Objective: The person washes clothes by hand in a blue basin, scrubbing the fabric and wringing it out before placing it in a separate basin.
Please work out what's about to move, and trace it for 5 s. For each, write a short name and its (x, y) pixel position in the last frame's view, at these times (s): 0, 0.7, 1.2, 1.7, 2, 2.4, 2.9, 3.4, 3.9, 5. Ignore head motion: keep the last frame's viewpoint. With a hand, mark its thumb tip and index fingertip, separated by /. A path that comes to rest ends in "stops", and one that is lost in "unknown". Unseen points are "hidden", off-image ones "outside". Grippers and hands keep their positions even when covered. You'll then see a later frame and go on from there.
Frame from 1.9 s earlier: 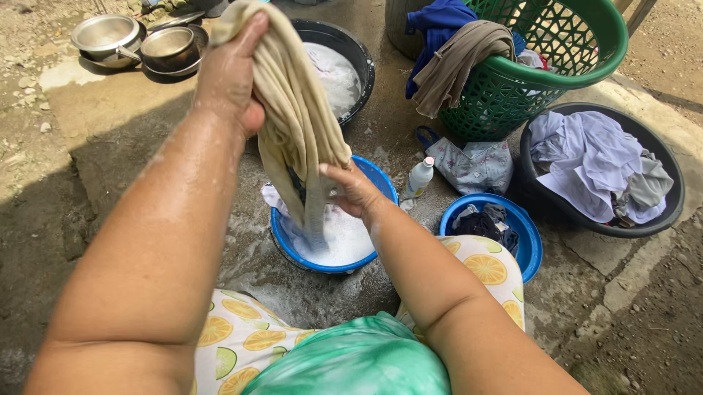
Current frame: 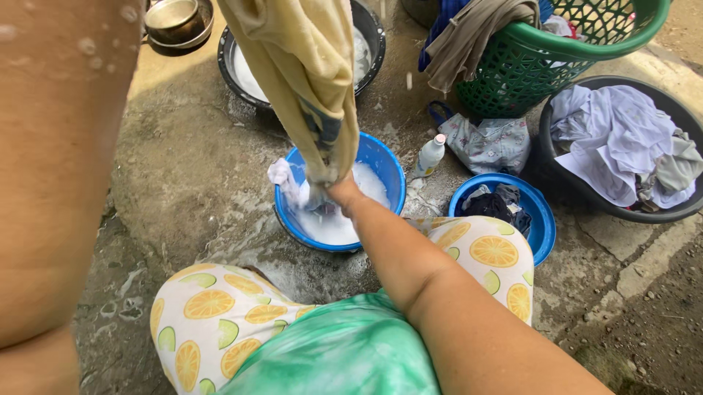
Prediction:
cream garment with red and blue print: (308, 82) (351, 158) (353, 209) (345, 188) (370, 206) (364, 179) (371, 198) (381, 220) (339, 137) (367, 138)
right hand: (306, 190)/(319, 163) (344, 132)/(339, 119) (355, 206)/(354, 194) (309, 148)/(316, 131) (351, 152)/(362, 147) (355, 138)/(350, 118) (333, 153)/(347, 147) (343, 163)/(346, 157) (336, 203)/(356, 148) (347, 138)/(354, 124)

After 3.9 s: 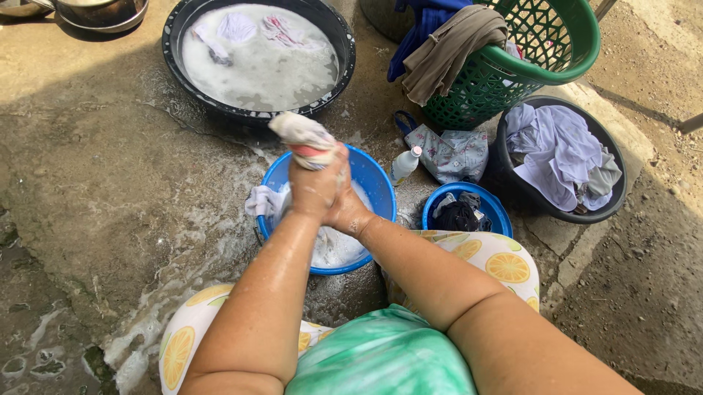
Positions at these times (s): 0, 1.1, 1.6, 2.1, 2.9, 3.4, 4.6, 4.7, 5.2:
cream garment with red and blue print: (309, 145) (337, 146) (316, 157) (317, 162) (359, 143) (321, 159) (328, 159) stops
left hand: (339, 147)/(328, 141) (371, 199)/(362, 188) (364, 212)/(357, 209) (352, 174)/(355, 176) (365, 218)/(345, 171) (357, 187)/(343, 165) (292, 163)/(306, 156) (291, 156)/(307, 147) (272, 152)/(299, 167)
right hand: (306, 216)/(324, 155) (318, 146)/(323, 130) (328, 170)/(330, 163) (334, 222)/(343, 175) (342, 167)/(339, 160) (318, 199)/(336, 142) (354, 128)/(335, 129) (359, 125)/(330, 126) (333, 144)/(320, 130)

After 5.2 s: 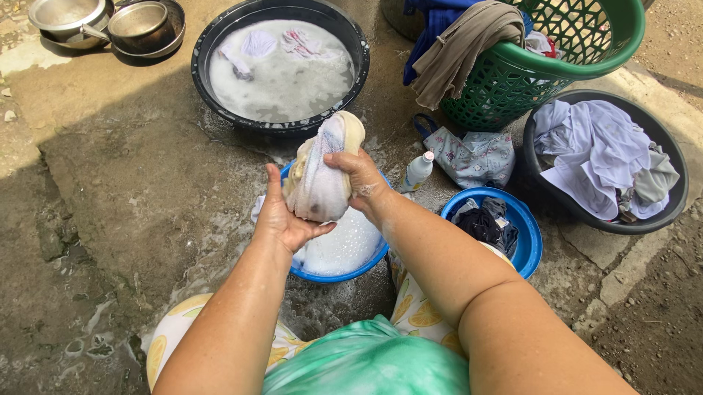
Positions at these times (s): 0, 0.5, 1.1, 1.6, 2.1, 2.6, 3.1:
cream garment with red and blue print: (324, 170) (326, 165) (296, 66) (284, 95) stops
small white cloth: (259, 207) (259, 207) (259, 207) (259, 207) (274, 215) (259, 187) (285, 166)
left hand: (272, 165)/(305, 177) (313, 150)/(308, 144) (264, 4)/(250, 9) (253, 178)/(247, 176) (263, 215)/(267, 220) (271, 200)/(257, 185) (259, 161)/(272, 171)
right hand: (329, 155)/(321, 141) (337, 128)/(311, 137) (320, 150)/(317, 163) (308, 198)/(315, 201) (354, 198)/(355, 207) (276, 180)/(265, 187) (293, 184)/(295, 182)

